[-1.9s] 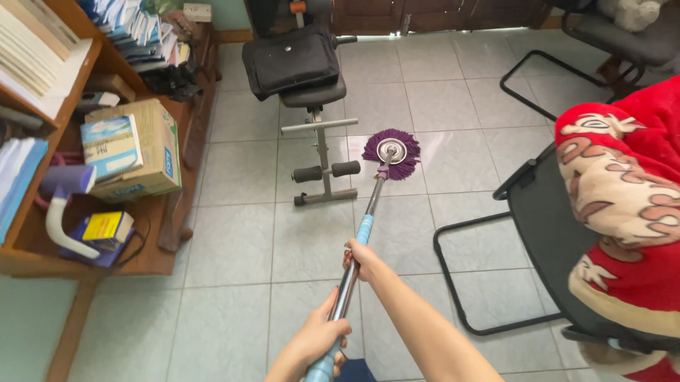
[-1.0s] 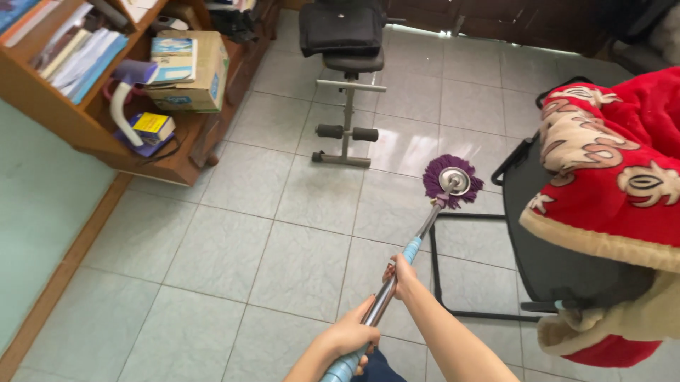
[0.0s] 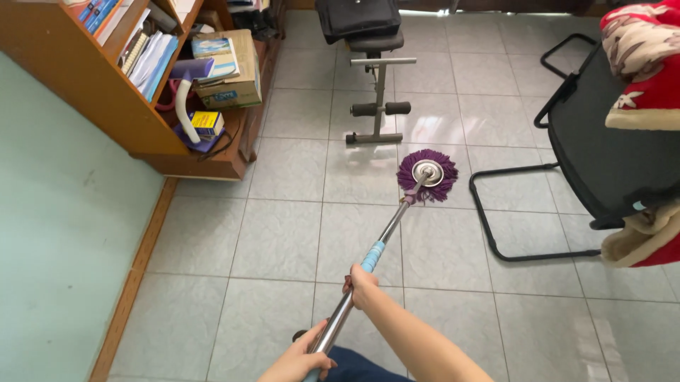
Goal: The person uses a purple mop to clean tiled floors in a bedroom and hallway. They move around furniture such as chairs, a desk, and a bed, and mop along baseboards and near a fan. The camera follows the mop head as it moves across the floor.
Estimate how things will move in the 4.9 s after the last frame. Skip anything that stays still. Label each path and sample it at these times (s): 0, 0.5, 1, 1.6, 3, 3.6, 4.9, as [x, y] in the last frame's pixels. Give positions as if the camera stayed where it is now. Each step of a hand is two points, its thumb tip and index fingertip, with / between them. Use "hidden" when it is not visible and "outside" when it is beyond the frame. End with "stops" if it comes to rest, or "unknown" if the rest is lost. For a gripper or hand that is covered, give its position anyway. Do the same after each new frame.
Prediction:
purple spin mop with steel and blue handle: [373, 256] [330, 219] [227, 226] [250, 281] [348, 314] [308, 338] outside
left hand: [332, 359]/[324, 324] [255, 290]/[272, 264] [74, 276]/[127, 250] [75, 297]/[145, 271] [276, 202]/[316, 229] [261, 211]/[295, 253] outside
right hand: [355, 274]/[351, 275] [324, 225]/[324, 230] [235, 231]/[235, 237] [264, 270]/[263, 274] [364, 295]/[362, 294] [340, 326]/[338, 324] outside

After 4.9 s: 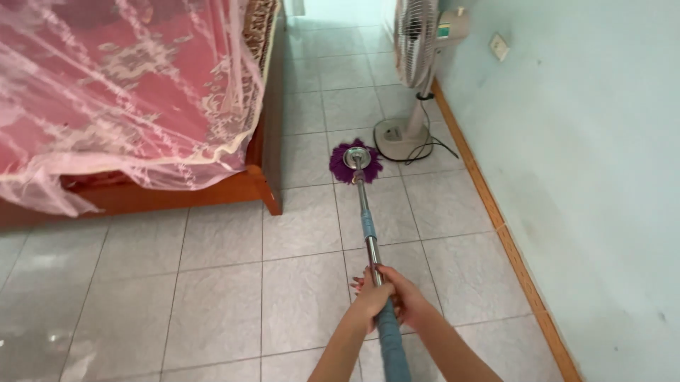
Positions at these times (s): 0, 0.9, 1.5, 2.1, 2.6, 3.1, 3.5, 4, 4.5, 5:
purple spin mop with steel and blue handle: [368, 225] [446, 379] outside [532, 365] [545, 333] outside outside [619, 381] outside outside
left hand: [395, 295]/[381, 265] outside outside outside outside outside outside outside outside outside
right hand: [375, 266]/[366, 277] outside outside outside outside outside outside outside outside outside

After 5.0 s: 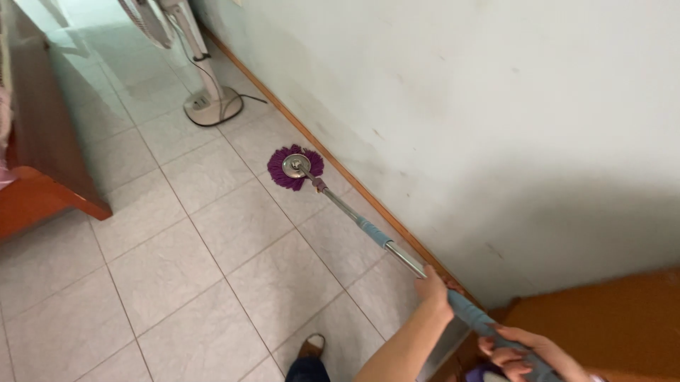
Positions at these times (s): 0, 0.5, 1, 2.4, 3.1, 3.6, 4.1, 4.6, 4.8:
purple spin mop with steel and blue handle: [374, 232] [441, 287] [393, 228] outside [487, 307] outside outside outside outside
left hand: [430, 267]/[435, 276] [512, 342]/[527, 359] [437, 264]/[444, 274] outside [506, 291]/[510, 302] outside outside outside outside
right hand: [498, 328]/[491, 340] outside [511, 316]/[487, 305] outside outside outside unknown

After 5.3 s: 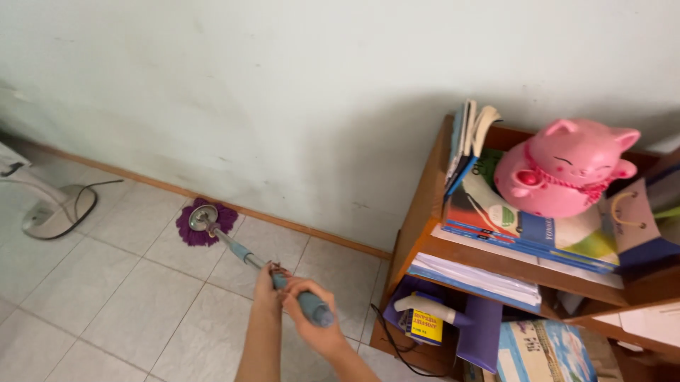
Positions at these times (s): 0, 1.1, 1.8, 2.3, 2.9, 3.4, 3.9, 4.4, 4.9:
purple spin mop with steel and blue handle: [239, 250] [374, 270] [135, 246] [11, 263] [76, 251] [25, 257] outside outside outside
left hand: [273, 255]/[281, 262] [473, 236]/[480, 240] [224, 228]/[233, 227] [101, 261]/[118, 259] [163, 236]/[174, 232] [110, 255]/[122, 254] [32, 256]/[46, 252] outside outside
right hand: [282, 291]/[287, 299] [617, 224]/[625, 238] [249, 267]/[253, 261] [85, 318]/[77, 303] [159, 234]/[158, 236] [73, 266]/[79, 267] outside outside outside

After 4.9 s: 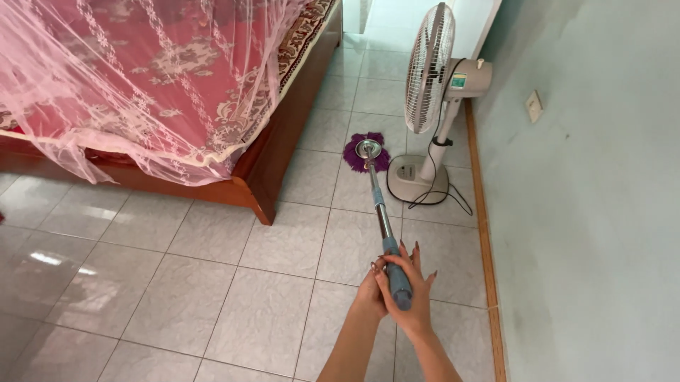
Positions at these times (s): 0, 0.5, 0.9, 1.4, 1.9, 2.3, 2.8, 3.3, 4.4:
purple spin mop with steel and blue handle: [378, 196] [370, 229] [322, 311] outside outside outside outside [207, 351] [224, 172]
left hand: [391, 255]/[409, 251] [381, 284]/[396, 281] outside outside outside outside outside outside [214, 228]/[217, 238]
right hand: [377, 273]/[382, 261] [370, 322]/[375, 305] outside outside outside outside outside outside [232, 208]/[228, 217]

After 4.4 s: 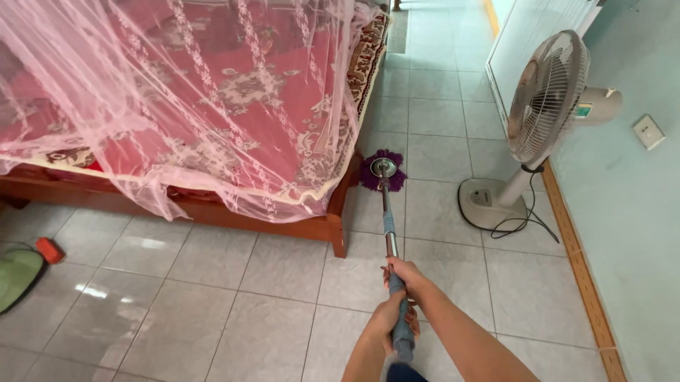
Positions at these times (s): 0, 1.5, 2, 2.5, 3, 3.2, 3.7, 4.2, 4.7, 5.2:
purple spin mop with steel and blue handle: [389, 222] [402, 73] [404, 49] [413, 25] [411, 27] [406, 38] [404, 62] [420, 90] [429, 119] [424, 167]
left hand: [405, 292]/[413, 305] [412, 100]/[417, 104] [414, 69]/[418, 72] [424, 38]/[429, 43] [419, 44]/[422, 46] [413, 58]/[417, 60] [413, 91]/[420, 95] [432, 128]/[440, 133] [441, 162]/[454, 171] [436, 221]/[451, 232]
right hand: [385, 259]/[385, 269] [401, 106]/[400, 115] [404, 79]/[403, 86] [413, 56]/[414, 61] [408, 56]/[408, 64] [405, 68]/[404, 75] [404, 90]/[402, 99] [420, 119]/[420, 128] [429, 148]/[427, 160] [417, 199]/[417, 210]

